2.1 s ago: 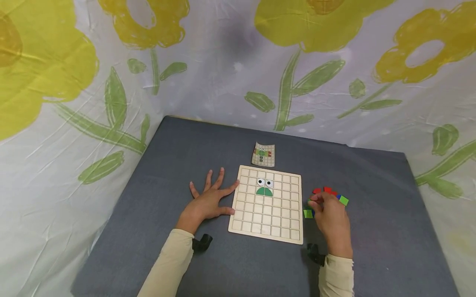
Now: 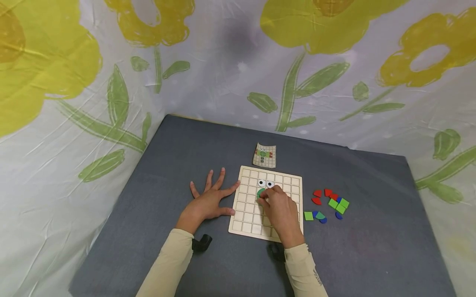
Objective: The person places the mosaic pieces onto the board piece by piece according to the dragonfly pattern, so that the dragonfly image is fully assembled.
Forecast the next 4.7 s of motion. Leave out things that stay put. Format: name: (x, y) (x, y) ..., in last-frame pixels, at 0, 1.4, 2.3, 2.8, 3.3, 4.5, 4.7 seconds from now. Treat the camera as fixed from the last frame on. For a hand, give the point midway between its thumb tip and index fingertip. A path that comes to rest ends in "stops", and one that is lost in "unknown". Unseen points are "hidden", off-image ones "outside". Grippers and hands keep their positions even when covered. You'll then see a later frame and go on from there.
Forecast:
right hand: (253, 199) (261, 202) (255, 199) (282, 196) (313, 205) (314, 214) (310, 209)

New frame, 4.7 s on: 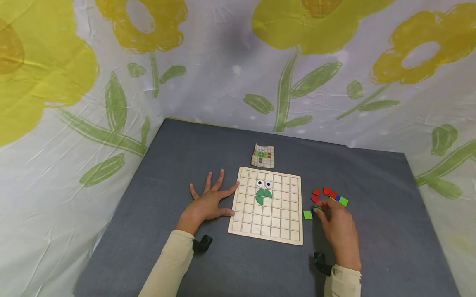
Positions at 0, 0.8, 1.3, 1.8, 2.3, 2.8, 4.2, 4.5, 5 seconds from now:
dark green quarter-circle tile: (319, 210) (277, 201) (267, 201) stops
right hand: (309, 207) (273, 199) (264, 199) (262, 199) (261, 201) (261, 201) (307, 194) (320, 195) (325, 200)

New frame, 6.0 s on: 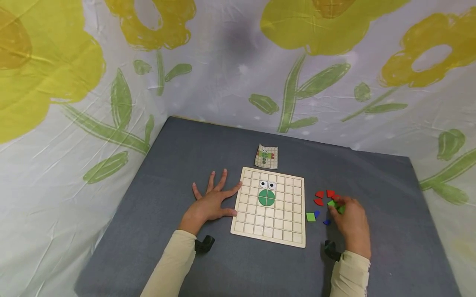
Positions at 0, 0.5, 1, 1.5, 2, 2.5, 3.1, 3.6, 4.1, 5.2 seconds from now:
light green square tile: (331, 204) (328, 204) (303, 197) (271, 193) (257, 189) (254, 191) stops
right hand: (325, 204) (321, 205) (296, 196) (264, 193) (252, 190) (248, 191) (248, 192) (248, 192) (255, 188) (313, 190)

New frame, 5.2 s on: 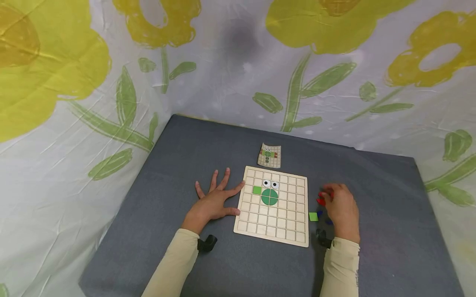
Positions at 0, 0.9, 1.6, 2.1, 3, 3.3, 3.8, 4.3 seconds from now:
red quarter-circle tile: (322, 196) (321, 192) (283, 183) (260, 186) (248, 189) stops
right hand: (316, 190) (315, 191) (279, 185) (256, 186) (243, 187) (243, 188) (243, 188) (241, 191)

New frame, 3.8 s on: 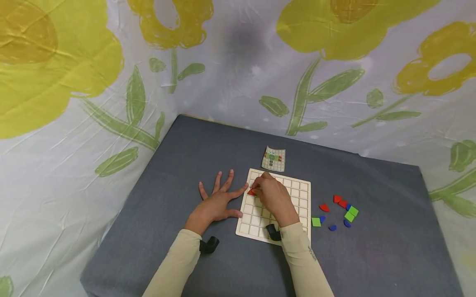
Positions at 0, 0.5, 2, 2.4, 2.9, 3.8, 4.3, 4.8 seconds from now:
right hand: (247, 190) (245, 193) (294, 190) (322, 194) (347, 206) (348, 210) stops

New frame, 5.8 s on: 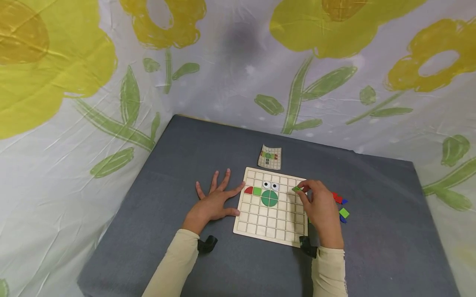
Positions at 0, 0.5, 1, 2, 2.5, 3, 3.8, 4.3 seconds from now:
light green square tile: (297, 190) (263, 193) (254, 198) stops
right hand: (291, 190) (261, 193) (251, 197) stops

